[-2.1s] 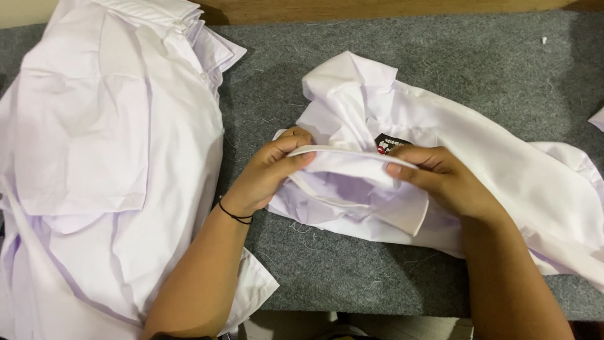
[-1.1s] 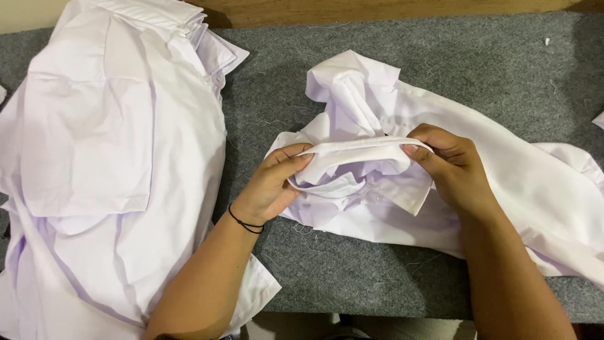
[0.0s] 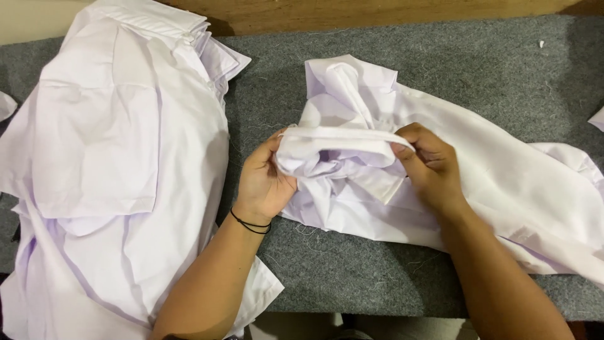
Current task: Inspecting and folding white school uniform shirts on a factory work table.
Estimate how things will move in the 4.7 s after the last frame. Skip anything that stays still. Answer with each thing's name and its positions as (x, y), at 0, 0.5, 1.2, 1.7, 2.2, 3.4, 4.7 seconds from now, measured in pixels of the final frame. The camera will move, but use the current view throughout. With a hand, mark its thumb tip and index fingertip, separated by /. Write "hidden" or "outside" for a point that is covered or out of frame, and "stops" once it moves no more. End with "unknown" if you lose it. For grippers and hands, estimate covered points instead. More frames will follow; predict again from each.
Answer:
white school shirt with pocket badge: (464, 153) (463, 164) (461, 164) (467, 158) (478, 159) (430, 193) (493, 170)
left hand: (286, 141)/(296, 129) (328, 170)/(339, 172) (341, 177)/(332, 199) (335, 167)/(338, 169) (325, 156)/(332, 152) (348, 179)/(344, 147) (328, 168)/(332, 162)
right hand: (397, 142)/(392, 149) (365, 180)/(366, 159) (374, 166)/(371, 167) (396, 153)/(397, 167) (389, 164)/(399, 168) (424, 141)/(432, 163) (399, 150)/(397, 150)

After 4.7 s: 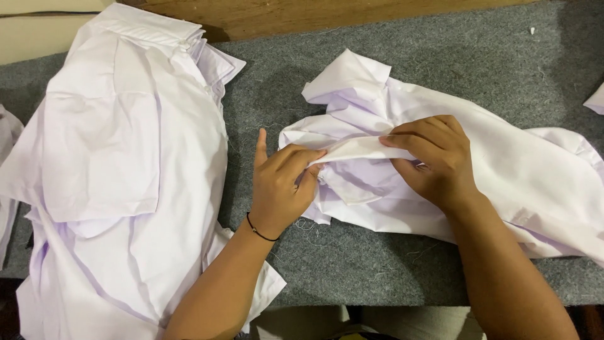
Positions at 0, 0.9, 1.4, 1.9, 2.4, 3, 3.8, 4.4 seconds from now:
white school shirt with pocket badge: (479, 153) (478, 150) (472, 149) (470, 149) (473, 148) (439, 148) (475, 155) (456, 155)
left hand: (321, 162)/(324, 156) (322, 164)/(325, 159) (335, 176)/(339, 158) (335, 181)/(325, 177) (333, 178)/(325, 177) (320, 169)/(326, 160) (323, 173)/(340, 171) (328, 172)/(336, 156)
right hand: (388, 140)/(386, 140) (387, 145)/(380, 131) (394, 143)/(377, 129) (382, 150)/(377, 134) (385, 143)/(380, 139) (419, 131)/(414, 117) (387, 142)/(384, 140) (366, 172)/(366, 142)

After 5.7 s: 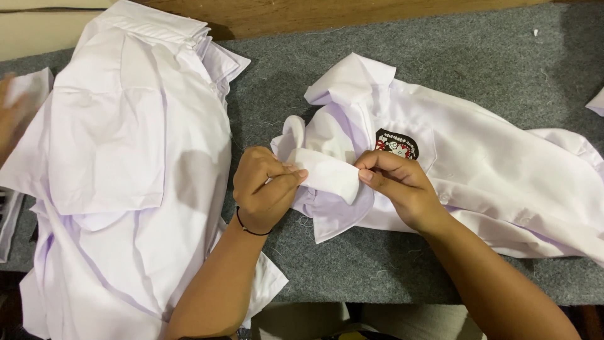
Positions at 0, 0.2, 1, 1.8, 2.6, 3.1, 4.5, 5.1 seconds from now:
white school shirt with pocket badge: (445, 159) (446, 159) (446, 159) (446, 160) (452, 148) (460, 152) (465, 146) (472, 146)
left hand: (305, 161)/(302, 177) (299, 153)/(303, 171) (304, 153)/(316, 154) (313, 165)/(334, 161) (311, 162)/(324, 142) (334, 178)/(335, 153) (329, 177)/(330, 154) (319, 191)/(325, 153)
right hand: (363, 171)/(352, 179) (366, 169)/(355, 177) (373, 161)/(361, 151) (349, 176)/(347, 155) (388, 153)/(368, 141) (378, 152)/(365, 150) (388, 147)/(385, 150) (393, 139)/(385, 138)

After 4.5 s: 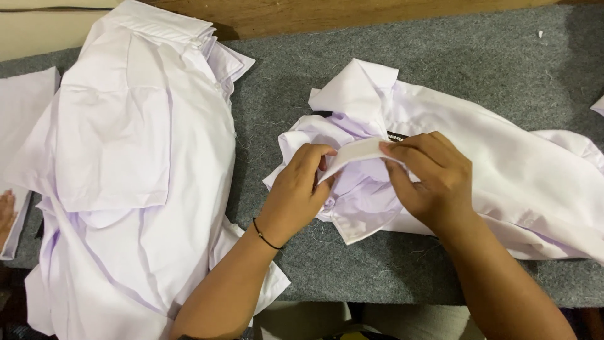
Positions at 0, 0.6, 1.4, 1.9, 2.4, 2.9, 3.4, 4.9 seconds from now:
white school shirt with pocket badge: (468, 147) (475, 148) (443, 166) (445, 165) (446, 163) (448, 163) stops
left hand: (332, 178)/(333, 155) (321, 192)/(328, 153) (257, 140)/(255, 134) (264, 142)/(268, 135) (279, 140)/(305, 152) (276, 141)/(296, 154) (285, 143)/(302, 159) (305, 157)/(310, 160)
right hand: (391, 148)/(388, 151) (396, 140)/(388, 139) (299, 251)/(338, 182) (366, 167)/(362, 148) (373, 160)/(367, 167) (382, 149)/(383, 171) (362, 164)/(379, 135) (360, 173)/(360, 167)

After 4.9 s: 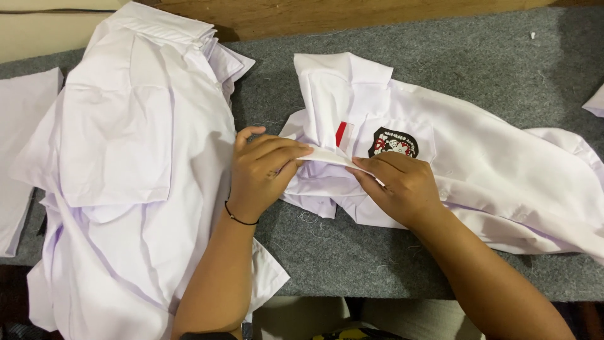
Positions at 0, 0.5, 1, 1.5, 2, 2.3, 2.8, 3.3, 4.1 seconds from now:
left hand: (303, 153)/(309, 155) (294, 147)/(295, 144) (288, 143)/(295, 136) (317, 160)/(321, 157) (312, 156)/(315, 164) (313, 157)/(316, 164) (304, 157)/(320, 163) (275, 137)/(282, 139) (311, 165)/(323, 169)
right hand: (357, 168)/(357, 162) (359, 167)/(360, 167) (359, 168)/(367, 170) (348, 169)/(350, 164) (346, 160)/(340, 161) (345, 157)/(342, 160) (343, 164)/(342, 165) (359, 166)/(365, 169) (338, 177)/(337, 164)

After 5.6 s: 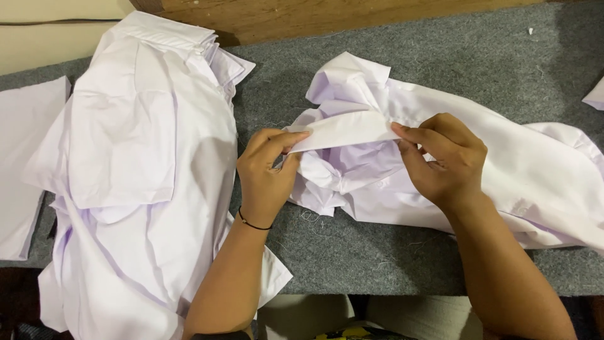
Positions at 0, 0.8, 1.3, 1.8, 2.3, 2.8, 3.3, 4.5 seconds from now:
white school shirt with pocket badge: (401, 179) (454, 155) (473, 155) (457, 158) (475, 154) (462, 155) (465, 150) (438, 153)
left hand: (293, 146)/(305, 134) (347, 169)/(347, 157) (325, 171)/(336, 156) (346, 164)/(349, 162) (322, 159)/(333, 156) (324, 157)/(339, 158) (308, 164)/(325, 143) (307, 159)/(317, 142)
right hand: (407, 130)/(399, 130) (361, 151)/(354, 148) (386, 138)/(382, 141) (365, 152)/(369, 162) (382, 141)/(385, 148) (371, 146)/(374, 153) (391, 145)/(386, 135) (369, 156)/(360, 135)

